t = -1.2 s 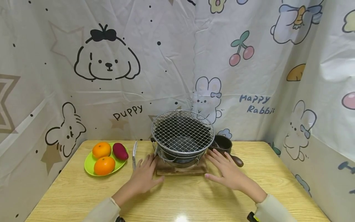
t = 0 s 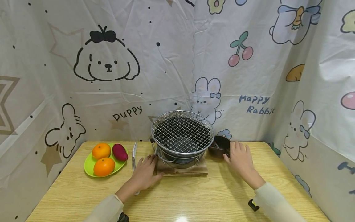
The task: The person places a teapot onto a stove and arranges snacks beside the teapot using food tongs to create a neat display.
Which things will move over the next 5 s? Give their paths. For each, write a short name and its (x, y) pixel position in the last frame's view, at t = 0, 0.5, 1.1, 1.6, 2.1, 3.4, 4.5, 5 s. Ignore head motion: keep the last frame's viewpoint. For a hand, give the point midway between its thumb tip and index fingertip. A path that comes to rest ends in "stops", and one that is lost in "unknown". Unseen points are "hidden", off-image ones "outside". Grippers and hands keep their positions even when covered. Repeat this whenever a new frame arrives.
brown clay teapot with side handle: (220, 147) (220, 147) (220, 147) (220, 147) (220, 147) (220, 147) (221, 139) (223, 137)

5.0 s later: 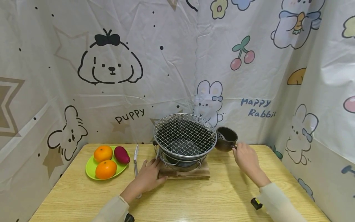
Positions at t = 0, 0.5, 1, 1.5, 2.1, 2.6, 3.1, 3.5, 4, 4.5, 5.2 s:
brown clay teapot with side handle: (226, 140) (228, 138) (230, 135) (230, 128) (227, 117) (217, 110) (212, 107) (210, 107) (206, 107) (200, 105) (194, 105)
right hand: (235, 149) (237, 147) (240, 143) (242, 137) (239, 128) (231, 119) (228, 115) (225, 115) (221, 114) (216, 110) (209, 109)

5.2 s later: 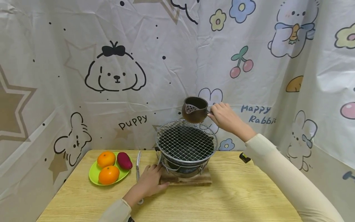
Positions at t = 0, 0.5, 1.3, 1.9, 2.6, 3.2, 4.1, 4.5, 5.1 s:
brown clay teapot with side handle: (195, 111) (193, 112) (189, 117) (188, 119) (188, 120) (188, 122) (191, 121) stops
right hand: (210, 114) (207, 115) (204, 119) (203, 121) (202, 122) (202, 124) (205, 124) stops

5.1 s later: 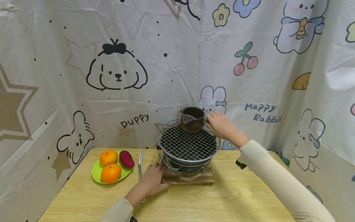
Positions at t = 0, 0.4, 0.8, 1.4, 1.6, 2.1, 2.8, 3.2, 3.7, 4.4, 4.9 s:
left hand: (169, 172) (169, 172) (169, 172) (169, 171) (169, 171) (169, 171) (169, 171) (169, 171) (169, 171) (169, 170) (162, 166)
right hand: (207, 124) (207, 124) (206, 124) (205, 122) (204, 122) (198, 129) (203, 140) (214, 143) (221, 145) (213, 163) (209, 167)

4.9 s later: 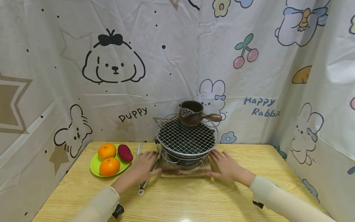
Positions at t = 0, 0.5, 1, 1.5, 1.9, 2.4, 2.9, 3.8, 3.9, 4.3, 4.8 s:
metal food tongs: (145, 179) (145, 179) (145, 179) (145, 179) (145, 179) (145, 179) (145, 179) (145, 179) (145, 179) (150, 167) (150, 167)
left hand: (160, 160) (153, 157) (151, 158) (150, 159) (151, 159) (150, 160) (149, 160) (148, 163) stops

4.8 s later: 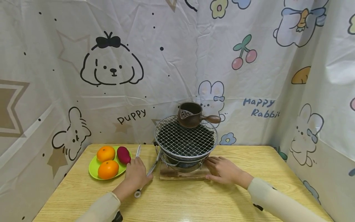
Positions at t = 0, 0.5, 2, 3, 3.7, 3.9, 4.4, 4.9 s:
metal food tongs: (144, 171) (144, 169) (141, 160) (141, 159) (139, 157) (138, 157) (129, 154) (117, 152)
left hand: (145, 166) (146, 166) (142, 159) (142, 157) (142, 156) (141, 155) (133, 153) (121, 152)

